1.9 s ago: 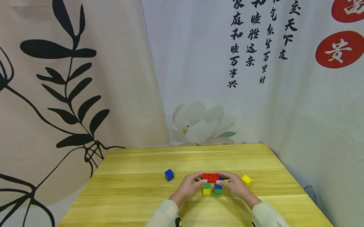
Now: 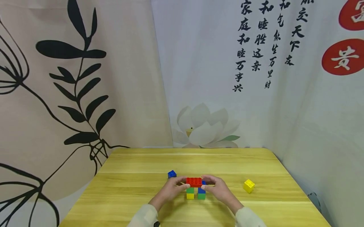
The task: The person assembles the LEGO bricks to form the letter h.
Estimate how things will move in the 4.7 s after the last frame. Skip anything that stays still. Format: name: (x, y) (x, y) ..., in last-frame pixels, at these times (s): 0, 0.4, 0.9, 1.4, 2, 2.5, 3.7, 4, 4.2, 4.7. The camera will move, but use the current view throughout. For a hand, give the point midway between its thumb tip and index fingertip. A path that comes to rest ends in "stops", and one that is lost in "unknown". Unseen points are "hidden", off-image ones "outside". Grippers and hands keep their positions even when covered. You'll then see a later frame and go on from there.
left hand: (187, 182) (187, 182) (187, 182) (181, 179) (171, 171) (165, 170) (168, 175) (167, 174) (166, 172) (168, 169)

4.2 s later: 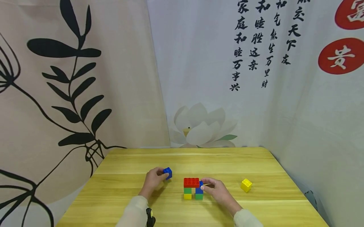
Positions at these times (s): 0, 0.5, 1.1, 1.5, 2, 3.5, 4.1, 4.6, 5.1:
blue square LEGO brick: (168, 173) (169, 170) (172, 168) (178, 170) (185, 172) (188, 177) stops
left hand: (163, 173) (165, 170) (168, 167) (174, 168) (180, 171) (184, 175) stops
right hand: (197, 183) (197, 183) (197, 183) (197, 183) (197, 183) (197, 183) (198, 183) (198, 183) (206, 177)

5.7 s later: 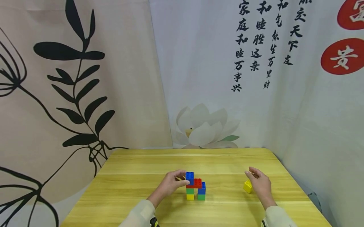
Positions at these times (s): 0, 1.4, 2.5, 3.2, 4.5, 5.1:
yellow square LEGO brick: (247, 187) (247, 184) (232, 175) (220, 170) (197, 166) (191, 169)
right hand: (244, 169) (246, 183) (231, 174) (219, 168) (195, 164) (190, 166)

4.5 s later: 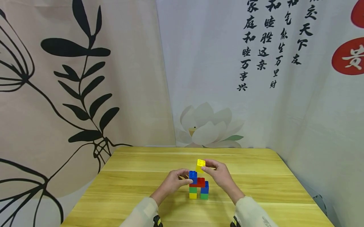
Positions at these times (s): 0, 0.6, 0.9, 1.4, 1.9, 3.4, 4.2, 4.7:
yellow square LEGO brick: (201, 166) (195, 168) (194, 170) (193, 170) (193, 170) (193, 171) (193, 169) (194, 165)
right hand: (199, 163) (193, 165) (192, 167) (191, 167) (190, 168) (203, 183) stops

